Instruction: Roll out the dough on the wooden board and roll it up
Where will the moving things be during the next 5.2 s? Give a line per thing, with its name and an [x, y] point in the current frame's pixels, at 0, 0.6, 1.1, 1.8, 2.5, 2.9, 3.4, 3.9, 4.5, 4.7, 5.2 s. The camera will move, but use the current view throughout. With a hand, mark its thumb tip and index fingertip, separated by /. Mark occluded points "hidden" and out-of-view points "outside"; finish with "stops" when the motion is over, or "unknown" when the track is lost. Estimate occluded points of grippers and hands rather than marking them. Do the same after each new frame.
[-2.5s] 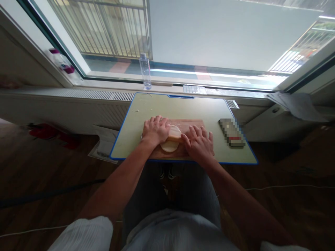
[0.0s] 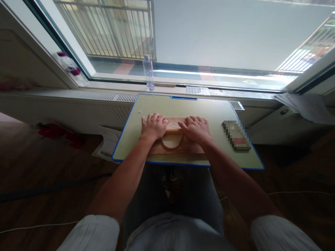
wooden rolling pin: [175, 132] [176, 136] [176, 133] [176, 127] [176, 129] [176, 132] [177, 135] [178, 140] [179, 145] [177, 147] [176, 149]
left hand: [166, 120]/[165, 119] [169, 125]/[168, 120] [166, 116]/[165, 120] [164, 107]/[163, 112] [165, 112]/[164, 116] [167, 118]/[166, 117] [168, 123]/[167, 119] [169, 131]/[168, 125] [164, 146]/[168, 142] [161, 140]/[165, 137] [172, 131]/[174, 122]
right hand: [180, 122]/[186, 121] [182, 126]/[188, 122] [180, 121]/[186, 118] [182, 112]/[189, 111] [182, 116]/[188, 115] [182, 121]/[187, 115] [183, 125]/[189, 119] [185, 134]/[191, 125] [190, 150]/[189, 145] [182, 154]/[184, 152] [174, 157]/[182, 142]

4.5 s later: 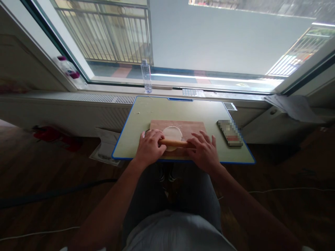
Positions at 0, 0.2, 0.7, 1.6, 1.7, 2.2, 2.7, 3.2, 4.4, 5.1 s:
wooden rolling pin: [176, 143] [174, 145] [173, 148] [175, 143] [175, 142] [178, 140] [181, 138] [181, 138] [175, 133] [174, 128]
left hand: [162, 145]/[165, 140] [159, 138]/[163, 136] [169, 131]/[171, 123] [176, 125]/[176, 120] [177, 125]/[177, 120] [182, 121]/[183, 118] [186, 117]/[184, 116] [180, 120]/[178, 119] [164, 122]/[163, 117] [165, 115]/[164, 114]
right hand: [187, 148]/[186, 143] [179, 151]/[181, 150] [172, 154]/[179, 141] [175, 153]/[184, 138] [176, 152]/[184, 137] [181, 149]/[190, 133] [187, 146]/[195, 132] [190, 146]/[189, 142] [184, 125]/[186, 121] [181, 117]/[185, 113]

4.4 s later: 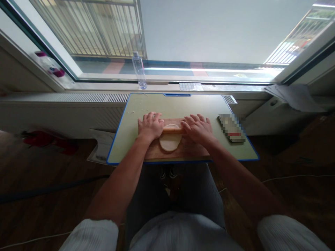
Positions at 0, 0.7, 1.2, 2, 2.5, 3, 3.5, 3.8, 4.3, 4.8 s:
wooden rolling pin: [174, 131] [173, 126] [174, 128] [175, 133] [176, 139] [176, 137] [175, 130] stops
left hand: [162, 120]/[161, 115] [162, 113]/[161, 111] [163, 116]/[162, 113] [164, 125]/[163, 120] [165, 136]/[162, 126] [164, 135]/[162, 126] [164, 122]/[161, 113] [166, 115]/[162, 111] [166, 114]/[164, 109] [166, 113]/[162, 111]
right hand: [183, 122]/[185, 118] [180, 114]/[184, 109] [181, 118]/[184, 113] [184, 126]/[188, 120] [188, 138]/[192, 127] [186, 130]/[188, 125] [182, 118]/[187, 114] [183, 118]/[187, 115] [180, 116]/[183, 109] [180, 116]/[185, 111]

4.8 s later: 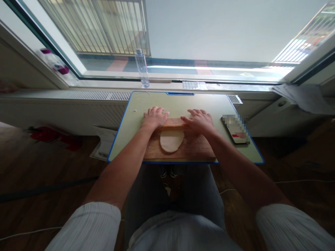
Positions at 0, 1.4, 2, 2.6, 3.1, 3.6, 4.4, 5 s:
wooden rolling pin: [176, 128] [178, 133] [180, 141] [180, 147] [179, 148] [179, 152] [179, 144] [179, 138]
left hand: [168, 112]/[164, 110] [168, 124]/[166, 119] [171, 142]/[168, 129] [173, 154]/[170, 141] [167, 134]/[165, 124] [167, 141]/[168, 131] [172, 131]/[170, 122] [172, 119]/[170, 117]
right hand: [182, 116]/[188, 110] [185, 126]/[190, 121] [191, 142]/[196, 129] [189, 137]/[192, 129] [188, 140]/[190, 132] [189, 144]/[190, 136] [187, 136]/[191, 126] [187, 126]/[192, 118]

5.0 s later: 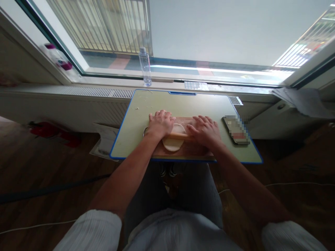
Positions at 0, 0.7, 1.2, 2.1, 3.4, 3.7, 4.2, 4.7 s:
wooden rolling pin: [181, 136] [181, 131] [181, 131] [181, 136] [183, 142] [182, 137] [182, 133] [180, 126]
left hand: [174, 118]/[172, 116] [173, 109]/[170, 109] [172, 108]/[169, 108] [174, 119]/[171, 116] [173, 134]/[170, 127] [172, 123]/[169, 121] [170, 122]/[169, 119] [169, 110]/[168, 111]
right hand: [189, 125]/[193, 117] [191, 115]/[195, 111] [192, 114]/[195, 110] [189, 123]/[194, 115] [191, 138]/[194, 130] [191, 125]/[194, 121] [192, 123]/[196, 120] [189, 113]/[193, 112]

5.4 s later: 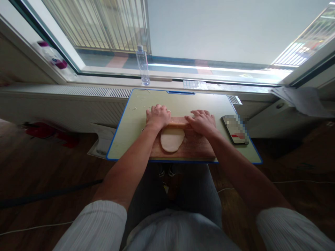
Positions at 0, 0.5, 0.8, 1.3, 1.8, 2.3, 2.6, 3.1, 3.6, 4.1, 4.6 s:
wooden rolling pin: [179, 126] [179, 127] [179, 129] [179, 131] [180, 135] [181, 140] [181, 147] [180, 151] stops
left hand: [168, 111]/[167, 111] [169, 113]/[167, 114] [169, 116]/[167, 116] [168, 120]/[167, 119] [169, 126]/[168, 121] [169, 139]/[168, 128] [169, 154]/[169, 139] [167, 157]/[168, 148] [164, 140]/[164, 131] [164, 145]/[167, 135] [165, 140]/[167, 130]
right hand: [187, 116]/[191, 112] [187, 118]/[191, 115] [188, 121]/[192, 120] [189, 125]/[192, 122] [189, 130]/[192, 124] [192, 143]/[195, 133] [193, 150]/[195, 140] [192, 153]/[194, 146] [193, 149]/[193, 148] [193, 156]/[194, 152] [195, 150]/[192, 147]

